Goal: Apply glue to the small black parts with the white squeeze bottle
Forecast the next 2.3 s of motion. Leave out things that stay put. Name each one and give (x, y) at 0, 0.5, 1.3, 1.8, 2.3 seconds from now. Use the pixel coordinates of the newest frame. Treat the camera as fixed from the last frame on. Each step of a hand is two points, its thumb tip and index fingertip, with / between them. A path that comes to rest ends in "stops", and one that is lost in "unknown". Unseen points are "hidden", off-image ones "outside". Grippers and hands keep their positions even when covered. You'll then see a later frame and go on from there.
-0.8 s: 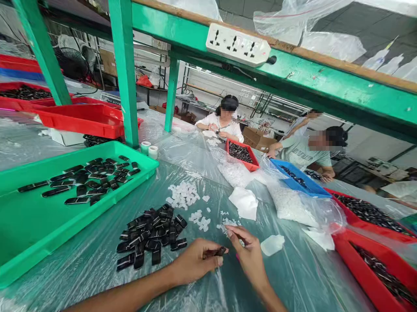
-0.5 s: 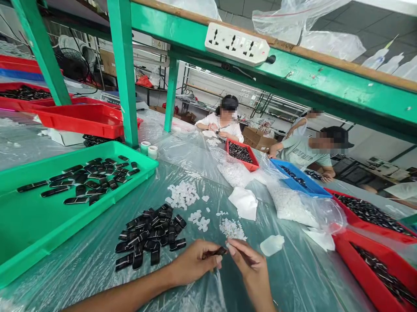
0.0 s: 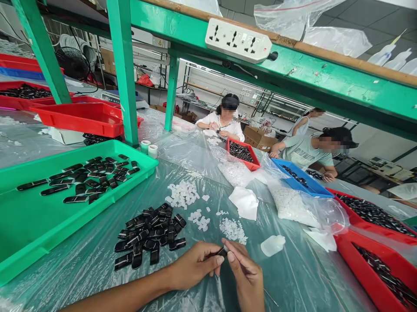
small black plastic part: (219, 253) (217, 252) (212, 238) (217, 248) (216, 257)
small white plastic insert: hidden hidden hidden (223, 244) (228, 256)
left hand: (225, 257)/(220, 277) (225, 253)/(220, 271) (222, 241)/(226, 237) (225, 253)/(229, 247) (230, 260)/(232, 273)
right hand: (230, 254)/(224, 243) (229, 257)/(222, 243) (254, 239)/(248, 234) (250, 236)/(244, 238) (236, 256)/(235, 262)

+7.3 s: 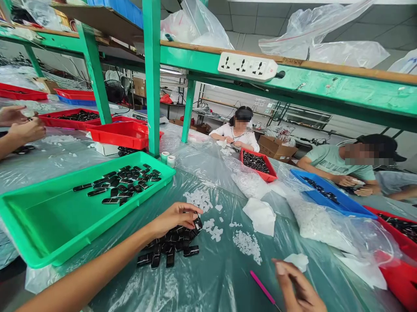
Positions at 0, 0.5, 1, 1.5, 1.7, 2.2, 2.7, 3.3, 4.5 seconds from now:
white squeeze bottle: (296, 262) (296, 262) (289, 259) (280, 250) (281, 252) (281, 251) (257, 260) (257, 266) (254, 266)
small black plastic part: (197, 224) (208, 231) (219, 243) (222, 242) (224, 246) (226, 249) (227, 257) stops
left hand: (199, 216)/(203, 214) (213, 226)/(216, 221) (226, 227)/(217, 237) (227, 241)/(228, 240) (231, 244)/(231, 248) (232, 254)/(233, 250) (231, 267)/(234, 255) stops

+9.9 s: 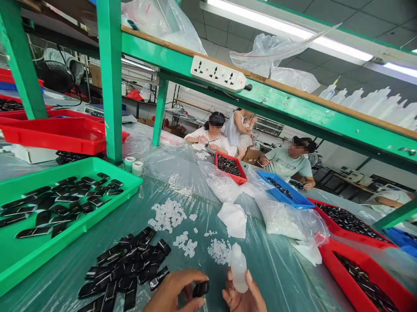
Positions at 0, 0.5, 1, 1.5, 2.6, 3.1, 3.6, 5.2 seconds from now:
white squeeze bottle: (238, 268) (241, 268) (243, 267) (244, 267) (247, 269) (246, 270) (228, 282) (228, 288)
small black plastic part: (201, 289) (205, 273) (211, 298) outside (200, 270) (200, 274) (197, 277) (195, 277)
left hand: (203, 299)/(209, 283) (212, 284)/(213, 269) unknown

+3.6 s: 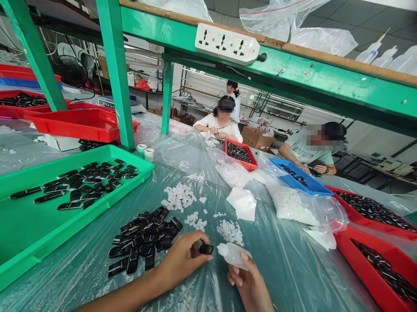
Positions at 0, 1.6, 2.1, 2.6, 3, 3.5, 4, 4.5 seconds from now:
white squeeze bottle: (235, 256) (234, 260) (234, 260) (233, 260) (240, 254) (244, 251) (244, 249) (240, 253)
left hand: (211, 257)/(210, 249) (208, 256)/(207, 250) (207, 259)/(207, 251) (207, 257)/(208, 251) (212, 256)/(212, 248) (214, 257)/(214, 252) (215, 253)/(217, 249) (215, 252)/(220, 240)
right hand: (243, 250)/(230, 247) (232, 257)/(232, 253) unknown

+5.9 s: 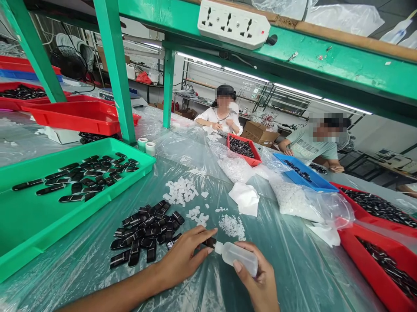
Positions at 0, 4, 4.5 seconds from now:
white squeeze bottle: (238, 257) hidden (266, 242)
small black plastic part: (209, 242) hidden (205, 251)

